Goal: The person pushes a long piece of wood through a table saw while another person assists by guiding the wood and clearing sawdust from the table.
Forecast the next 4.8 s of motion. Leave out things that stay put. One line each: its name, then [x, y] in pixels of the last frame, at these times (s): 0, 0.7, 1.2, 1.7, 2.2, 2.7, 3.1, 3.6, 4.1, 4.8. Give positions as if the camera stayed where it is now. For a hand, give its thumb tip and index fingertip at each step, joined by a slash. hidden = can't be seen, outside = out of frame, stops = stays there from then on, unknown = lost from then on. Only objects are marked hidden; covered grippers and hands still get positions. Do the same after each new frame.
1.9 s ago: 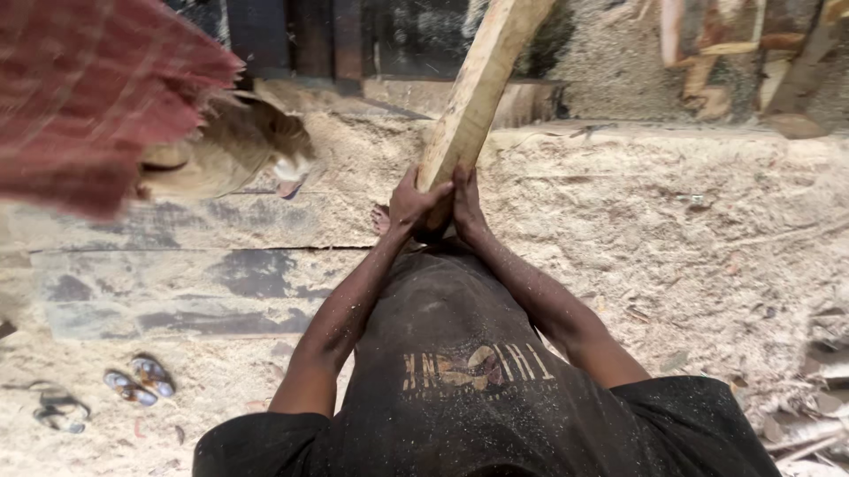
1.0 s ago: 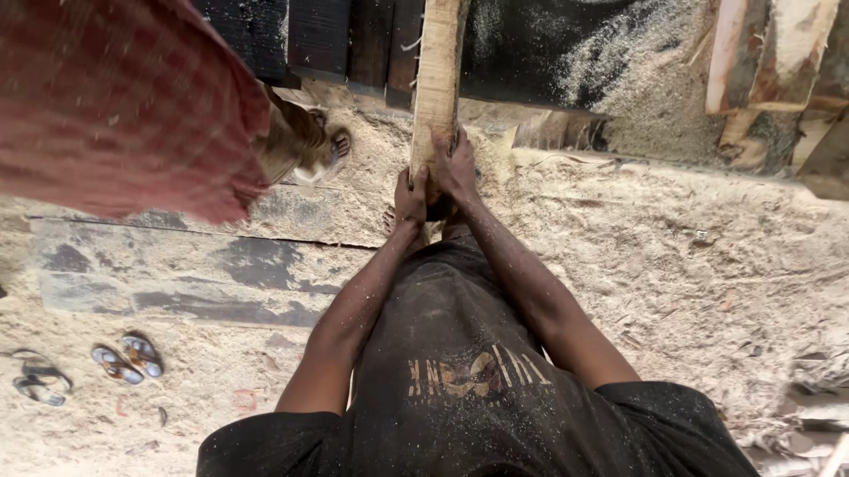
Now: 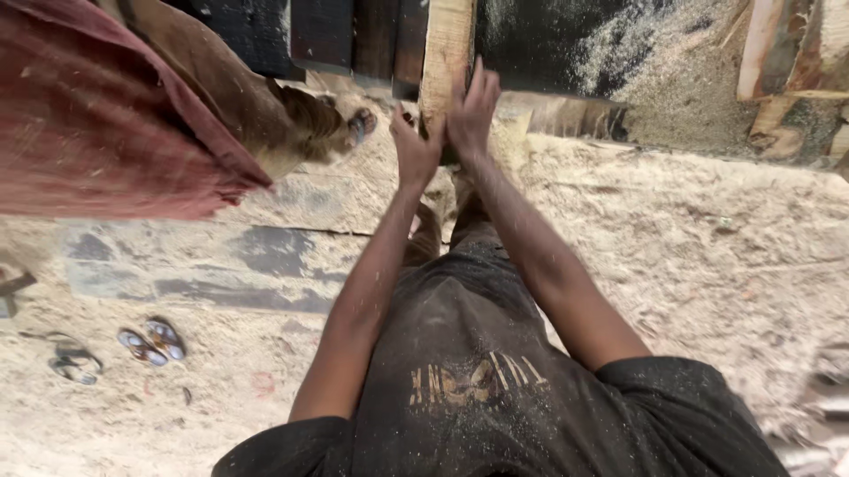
pale wood slab with dark bark edge: [447, 60] [451, 38] [455, 14] outside [700, 98] stops
yellowish wood slab: [823, 46] [823, 46] [823, 46] [823, 46] [728, 87] [651, 120] [599, 142] [541, 160] [496, 179] [472, 161]
left hand: [443, 116]/[395, 103] [446, 164]/[429, 120] [457, 124]/[430, 80] [459, 61]/[465, 21] [435, 213]/[433, 210] [487, 196]/[491, 180] [518, 207]/[509, 177] [497, 208]/[492, 194] [462, 256]/[456, 242] [442, 208]/[427, 198]
right hand: [458, 74]/[478, 61] [475, 103]/[481, 84] [482, 62]/[487, 46] [518, 10]/[517, 9] unknown

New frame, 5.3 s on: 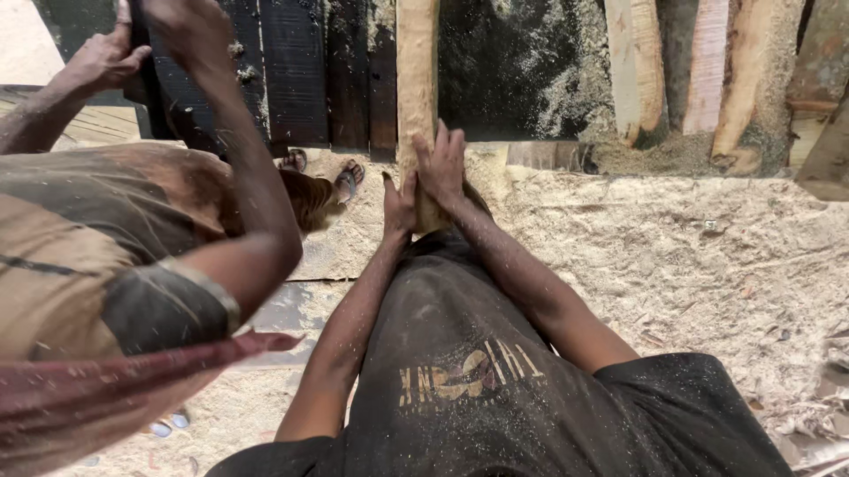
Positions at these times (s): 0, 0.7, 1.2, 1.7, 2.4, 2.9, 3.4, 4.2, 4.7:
pale wood slab with dark bark edge: [637, 69] [637, 69] [637, 69] [637, 69] [494, 117] [374, 126] [367, 64] [395, 77] [427, 12]
yellowish wood slab: [418, 99] [428, 62] [436, 34] outside hidden hidden hidden [610, 30] [610, 30]
left hand: [410, 174]/[394, 177] [425, 175]/[409, 139] [422, 133]/[413, 96] [419, 86]/[402, 45] [482, 233]/[472, 212] [398, 226]/[395, 214] [387, 174]/[391, 169] [412, 193]/[391, 157] [424, 153]/[403, 123]
right hand: [418, 137]/[441, 120] [450, 126]/[452, 112] [460, 78]/[459, 68] [499, 17]/[500, 3] [452, 183]/[510, 152] [374, 178]/[411, 136] [380, 128]/[412, 94] [421, 142]/[430, 127] [441, 97]/[442, 88]

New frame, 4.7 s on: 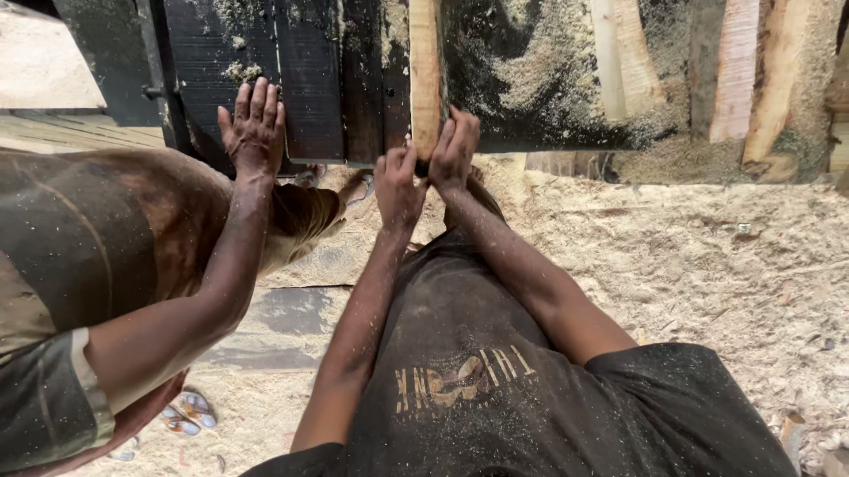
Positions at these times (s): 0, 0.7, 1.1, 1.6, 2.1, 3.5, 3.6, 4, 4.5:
pale wood slab with dark bark edge: [427, 73] [530, 134] [530, 134] [530, 134] [530, 134] [530, 134] [530, 134] [530, 134] [654, 98]
yellowish wood slab: [626, 60] [611, 63] [486, 155] [408, 176] [381, 119] [403, 114] [407, 105] [422, 70] [416, 45]
left hand: [433, 174]/[411, 144] [469, 208]/[471, 199] [467, 217]/[456, 204] [415, 281]/[412, 268] [385, 221]/[392, 217] [411, 217]/[399, 191] [412, 207]/[400, 181] [420, 154]/[411, 133] [421, 172]/[415, 145]
right hand: [450, 119]/[451, 109] [588, 71]/[637, 28] [471, 180]/[503, 165] [393, 240]/[428, 204] [378, 167]/[409, 137] [427, 175]/[427, 165] [430, 163]/[431, 155] [443, 114]/[442, 112] [582, 32]/[605, 19]

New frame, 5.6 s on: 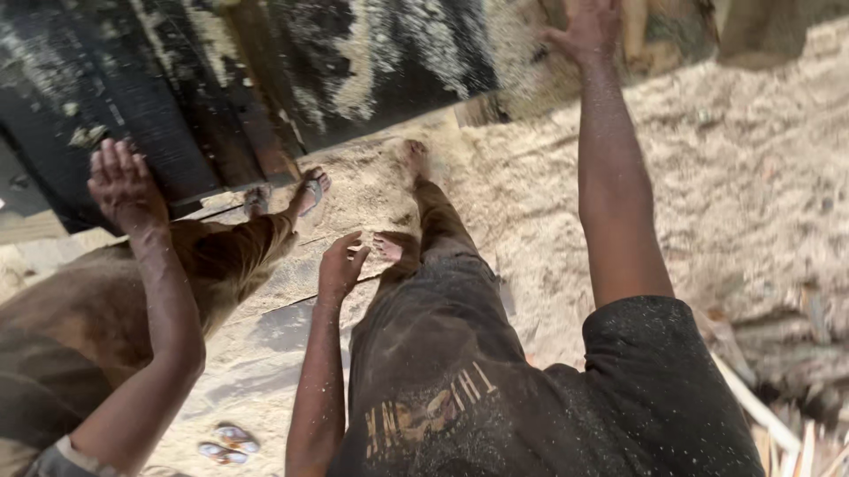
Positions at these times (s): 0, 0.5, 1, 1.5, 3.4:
pinkish wood plank: [594, 16] [417, 166] [334, 211] [258, 166] outside
left hand: [368, 249]/[359, 232] [407, 204]/[412, 193] [385, 268]/[369, 249] [293, 207]/[288, 212] [316, 241]/[307, 226]
right hand: [541, 31]/outside [449, 197]/[438, 174] [363, 239]/[375, 206] [297, 151]/[308, 139] unknown

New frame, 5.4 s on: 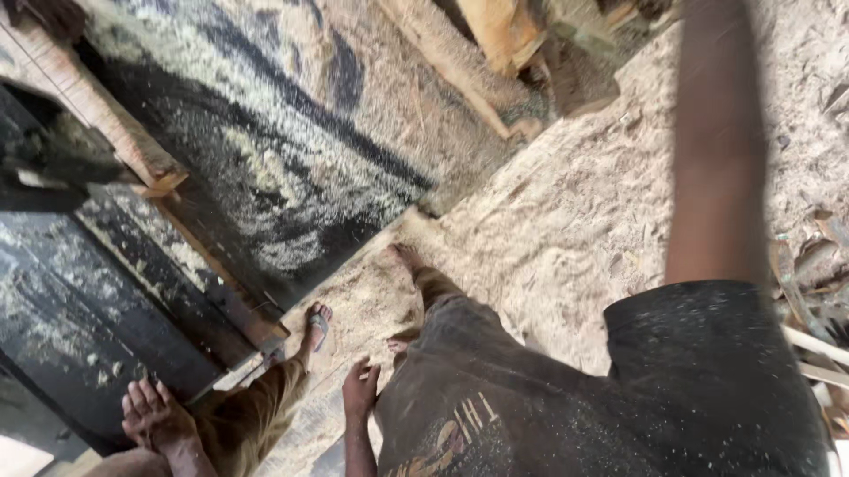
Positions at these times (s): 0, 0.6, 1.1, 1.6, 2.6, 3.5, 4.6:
pinkish wood plank: [96, 106] [96, 106] [96, 106] [96, 106] [96, 106] [96, 106] [366, 76]
tan wood plank with saw marks: hidden [483, 80] [400, 243] [370, 298] [315, 279] [297, 270] [376, 126]
left hand: [379, 361]/[367, 352] [384, 297]/[376, 285] [430, 328]/[413, 309] [434, 386]/[409, 377] [354, 348]/[352, 342] [361, 340]/[332, 330] [353, 336]/[330, 324]

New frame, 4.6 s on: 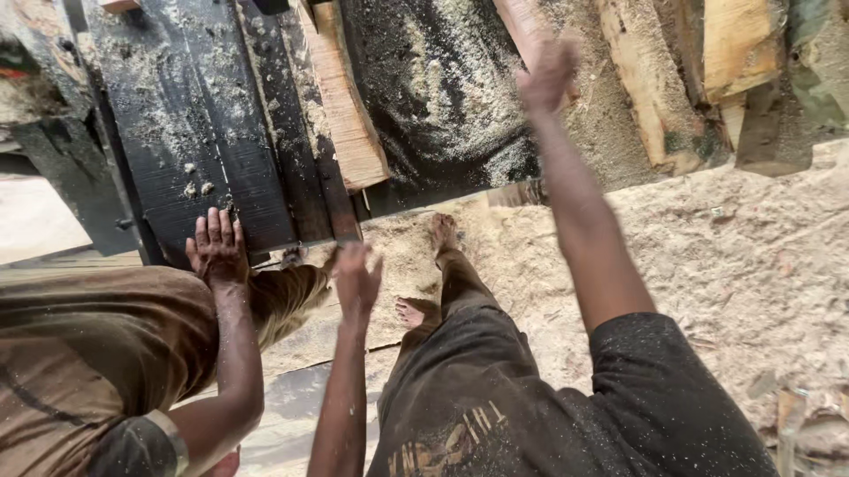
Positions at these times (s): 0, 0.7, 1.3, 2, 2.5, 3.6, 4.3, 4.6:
pinkish wood plank: [531, 37] [435, 195] [333, 194] [305, 182] [353, 202] [327, 157] [346, 184] [346, 184]
tan wood plank with saw marks: [342, 99] [342, 99] [342, 99] [342, 99] [342, 99] [342, 99] [488, 143] [448, 240]
left hand: [385, 252]/[374, 230] [440, 283]/[435, 276] [352, 270]/[366, 264] [340, 224]/[330, 233] [402, 271]/[401, 264] [352, 210]/[345, 209] [449, 263]/[445, 253] [459, 306]/[443, 286]
right hand: [522, 65]/[543, 29] [415, 247]/[454, 212] [342, 225]/[368, 190] [298, 179]/[333, 135] [388, 276]/[407, 255] [352, 205]/[365, 172] [488, 174]/[516, 146] [449, 272]/[479, 243]

